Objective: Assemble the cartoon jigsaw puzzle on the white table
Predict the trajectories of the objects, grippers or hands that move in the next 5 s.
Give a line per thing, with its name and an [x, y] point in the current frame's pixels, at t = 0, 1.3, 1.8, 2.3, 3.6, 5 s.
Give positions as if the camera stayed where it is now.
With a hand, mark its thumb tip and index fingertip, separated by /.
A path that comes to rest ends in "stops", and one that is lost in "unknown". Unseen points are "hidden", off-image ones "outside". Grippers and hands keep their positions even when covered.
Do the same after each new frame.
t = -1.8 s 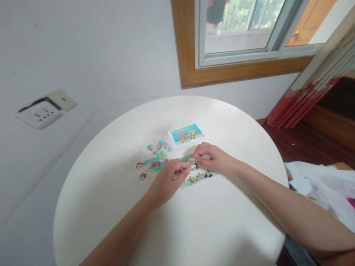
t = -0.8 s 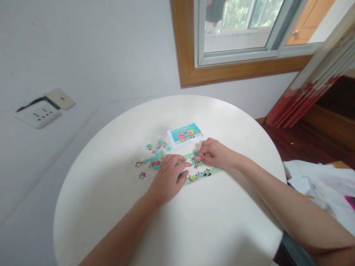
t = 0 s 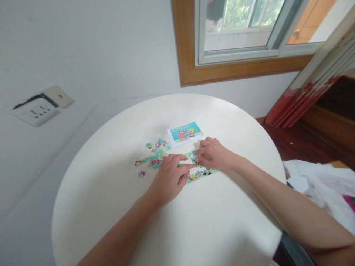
left hand: [186, 172]/[195, 167] [186, 172]/[196, 168] [189, 167]/[189, 170] [186, 164]/[189, 166] [195, 181]/[196, 165] [194, 180]/[197, 167]
right hand: [198, 161]/[201, 162] [200, 157]/[201, 160] [193, 162]/[195, 167] [195, 161]/[195, 164] [202, 158]/[203, 162] [201, 162]/[201, 164]

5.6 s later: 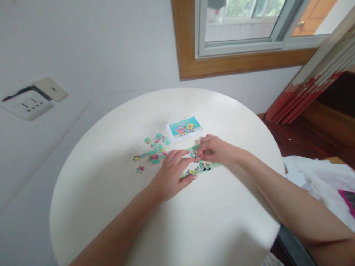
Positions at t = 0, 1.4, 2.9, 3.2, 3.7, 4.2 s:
left hand: [193, 176]/[196, 162] [194, 175]/[196, 162] [190, 171]/[192, 158] [136, 141]/[143, 138] [141, 158]/[140, 154] [141, 158]/[141, 158]
right hand: [200, 158]/[200, 159] [202, 157]/[199, 158] [202, 156]/[200, 157] [201, 147]/[200, 151] stops

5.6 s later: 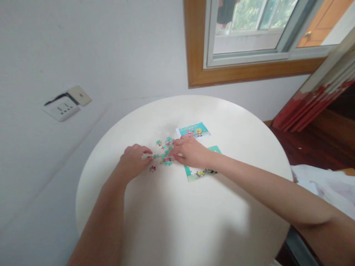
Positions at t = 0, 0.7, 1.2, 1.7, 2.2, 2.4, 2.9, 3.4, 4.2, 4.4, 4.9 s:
teal jigsaw piece: [156, 157] [156, 157] [152, 158] [178, 160] [202, 161] [207, 165] [207, 166] [206, 167] [204, 167] [199, 164] [199, 163]
left hand: [151, 158]/[149, 155] [151, 158]/[154, 156] [153, 160]/[156, 159] [180, 160]/[182, 159] [202, 162]/[201, 166] [206, 160]/[207, 160] [205, 161]/[206, 162] [205, 161]/[206, 162] [202, 162]/[203, 162] [199, 160]/[200, 161] [198, 159]/[198, 160]
right hand: [175, 158]/[170, 158] [161, 155]/[160, 156] [162, 156]/[160, 156] [189, 155]/[184, 160] [215, 162]/[209, 167] [214, 164]/[211, 168] [219, 163]/[213, 170] stops

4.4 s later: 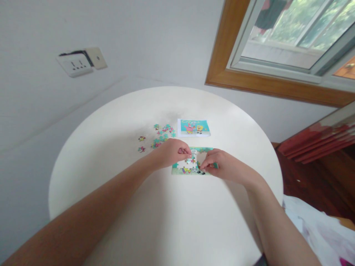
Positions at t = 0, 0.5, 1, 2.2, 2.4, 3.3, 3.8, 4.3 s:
teal jigsaw piece: [188, 160] [188, 159] [188, 158] [189, 154] [189, 154] [194, 148] [200, 145] [199, 150]
left hand: [189, 156]/[190, 158] [189, 154]/[189, 156] [189, 153]/[189, 155] [187, 149]/[190, 151] [187, 150]/[190, 151] [193, 142]/[193, 143] [199, 149]/[198, 147] [191, 158]/[191, 148]
right hand: [208, 168]/[200, 174] [209, 167]/[200, 173] [207, 162]/[201, 167] [200, 162]/[194, 165] [200, 162]/[193, 164] [195, 154]/[196, 160] [203, 141]/[203, 149] [202, 146]/[203, 153]

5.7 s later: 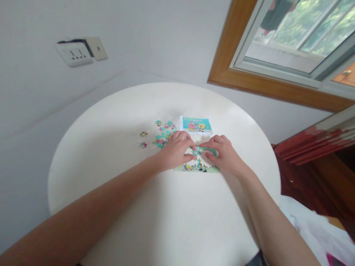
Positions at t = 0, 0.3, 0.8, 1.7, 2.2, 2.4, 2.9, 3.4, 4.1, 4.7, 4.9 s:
right hand: [206, 154]/[200, 147] [201, 155]/[197, 149] [200, 154]/[198, 149] [201, 154]/[199, 149] [202, 154]/[201, 150] [200, 157]/[199, 150] [200, 158]/[198, 150] [201, 158]/[200, 149] [206, 154]/[200, 151] stops

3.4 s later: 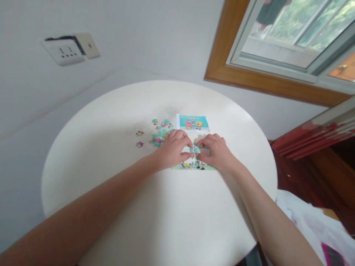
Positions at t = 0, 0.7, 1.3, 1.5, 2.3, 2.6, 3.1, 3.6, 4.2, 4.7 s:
left hand: [191, 154]/[191, 148] [191, 155]/[191, 148] [191, 155]/[191, 148] [190, 154]/[192, 148] [189, 151]/[192, 146] [192, 157]/[193, 149] [167, 129]/[171, 129] [158, 124]/[161, 121] [164, 126]/[163, 123] [165, 127]/[163, 126]
right hand: [199, 156]/[197, 147] [203, 152]/[198, 149] [204, 150]/[197, 149] [204, 150]/[198, 150] [207, 150]/[199, 149] [207, 149]/[199, 149] [208, 145]/[201, 145] stops

